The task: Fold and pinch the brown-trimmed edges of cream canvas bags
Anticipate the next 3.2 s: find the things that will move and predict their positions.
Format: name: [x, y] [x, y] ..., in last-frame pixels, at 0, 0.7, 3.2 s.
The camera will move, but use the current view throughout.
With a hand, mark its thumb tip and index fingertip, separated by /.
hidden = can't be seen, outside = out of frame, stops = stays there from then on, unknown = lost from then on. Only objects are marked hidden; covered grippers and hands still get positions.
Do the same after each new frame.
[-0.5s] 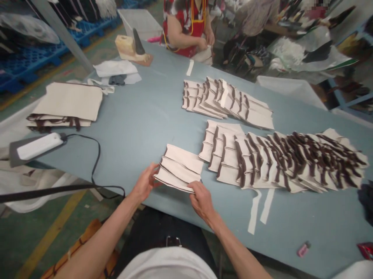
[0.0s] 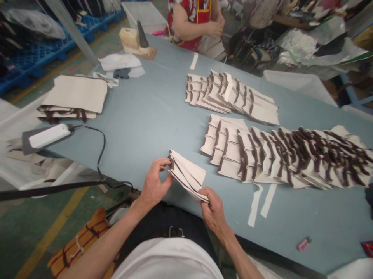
cream canvas bag with brown trim: [188, 175] [188, 200] [184, 181]
left hand: [171, 173]/[170, 165] [185, 202]/[189, 206] [179, 159]/[178, 176]
right hand: [205, 199]/[200, 202] [208, 226]/[206, 217] [189, 182]/[188, 191]

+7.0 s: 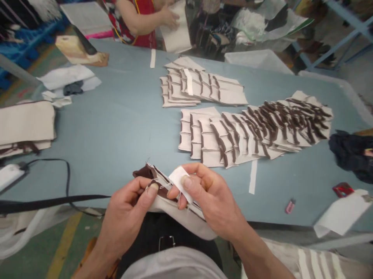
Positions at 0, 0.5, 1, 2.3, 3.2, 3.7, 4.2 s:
cream canvas bag with brown trim: [172, 203] [135, 193] [137, 194] [143, 193] [142, 194] [140, 192] [136, 195]
white satin label strip: [180, 180] [156, 195] [152, 184] [156, 179] [154, 177] [158, 177] [156, 182]
left hand: [157, 184]/[157, 197] [139, 186]/[151, 190] [133, 184]/[148, 186] [138, 180]/[143, 184] [135, 175]/[140, 185] [132, 173]/[133, 186] [135, 183]/[137, 184]
right hand: [179, 175]/[175, 176] [151, 190]/[149, 199] [147, 179]/[150, 185] [143, 176]/[146, 181] [141, 174]/[146, 179] [141, 171]/[145, 178] [138, 176]/[142, 184]

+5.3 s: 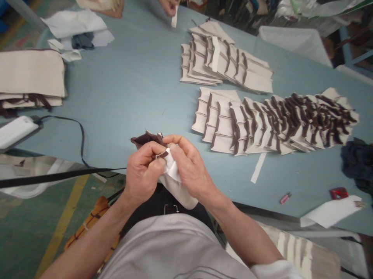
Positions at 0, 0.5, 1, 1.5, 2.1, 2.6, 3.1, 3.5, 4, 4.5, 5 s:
cream canvas bag with brown trim: [172, 178] [175, 196] [166, 204] [166, 194] [166, 194] [161, 196] [139, 209] [148, 196] [156, 207] [161, 193] [170, 201]
white satin label strip: [171, 167] [182, 181] [180, 189] [172, 176] [172, 182] [175, 190] [156, 194] [159, 191] [164, 190] [161, 179] [163, 173]
left hand: [162, 161]/[165, 164] [168, 163]/[169, 166] [161, 161]/[164, 156] [159, 154]/[163, 159] [160, 157]/[161, 149] [171, 156]/[149, 168] [174, 140]/[173, 148] [162, 145]/[153, 162] [180, 157]/[153, 163] [178, 152]/[146, 160] [166, 149]/[147, 168]
right hand: [166, 144]/[163, 144] [168, 165]/[166, 144] [169, 161]/[187, 165] [170, 150]/[178, 160] [160, 150]/[186, 162] [167, 161]/[184, 170] [150, 154]/[171, 173] [162, 155]/[182, 166] [166, 159]/[184, 168] [166, 146]/[181, 157] [176, 149]/[173, 149]

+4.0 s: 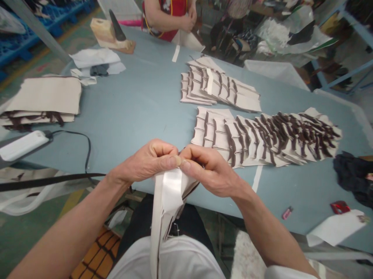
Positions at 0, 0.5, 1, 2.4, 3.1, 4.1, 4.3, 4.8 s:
cream canvas bag with brown trim: [166, 203] [169, 193] [174, 204] [172, 202] [181, 221] [203, 201] [198, 197] [183, 190]
white satin label strip: [171, 190] [169, 181] [168, 179] [167, 214] [167, 261] hidden hidden hidden
left hand: [185, 161]/[161, 169] [183, 159]/[156, 166] [172, 158]/[155, 174] [171, 193]/[153, 214] [168, 233]/[154, 241] [196, 174]/[202, 178] [192, 171]/[196, 176] [182, 167]/[185, 169]
right hand: [174, 165]/[187, 173] [174, 154]/[185, 163] [180, 157]/[177, 158] [158, 236]/[176, 223] [198, 173]/[190, 178] [207, 166]/[218, 175] [201, 169]/[210, 174] [188, 170]/[194, 172]

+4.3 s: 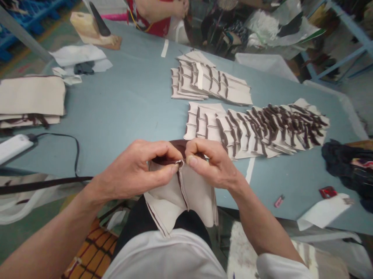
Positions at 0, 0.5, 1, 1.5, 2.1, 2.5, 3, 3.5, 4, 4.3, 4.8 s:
cream canvas bag with brown trim: [181, 190] [165, 184] [172, 165] [173, 165] [166, 168] [162, 172] [162, 166] [172, 176] [166, 186] [160, 189] [152, 183]
left hand: [174, 165]/[179, 170] [164, 161]/[168, 163] [171, 151]/[178, 156] [169, 149]/[168, 158] [165, 150]/[163, 155] [167, 158]/[158, 160] [165, 155]/[163, 162] [172, 161]/[170, 167] [172, 166]/[165, 174] [167, 174]/[159, 180] [158, 162]/[155, 169]
right hand: [182, 162]/[193, 167] [170, 164]/[178, 166] [178, 150]/[181, 154] [176, 153]/[182, 157] [169, 154]/[179, 158] [167, 159]/[177, 162] [175, 156]/[175, 158] [180, 159]/[179, 163] [181, 161]/[178, 169] [178, 167]/[173, 171] [168, 163]/[163, 159]

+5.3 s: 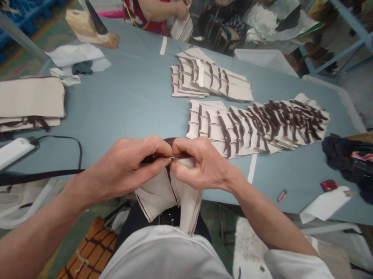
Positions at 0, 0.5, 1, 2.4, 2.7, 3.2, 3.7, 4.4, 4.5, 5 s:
cream canvas bag with brown trim: [171, 188] [179, 187] [175, 187] [176, 175] [176, 194] [176, 192] [187, 179] [190, 183] [190, 184] [182, 182]
left hand: [165, 158]/[169, 161] [162, 166]/[179, 168] [174, 162]/[172, 172] [181, 157]/[161, 164] [184, 172]/[160, 180] [171, 167]/[152, 179] [173, 158]/[162, 157] [179, 159]/[181, 163] [177, 158]/[182, 163] [175, 159]/[175, 160]
right hand: [178, 164]/[183, 165] [183, 165]/[186, 166] [185, 163]/[180, 167] [181, 157]/[179, 163] [179, 172]/[184, 178] [184, 161]/[193, 164] [193, 161]/[205, 162] [186, 162]/[195, 163] [185, 162]/[195, 163] [180, 162]/[186, 165]

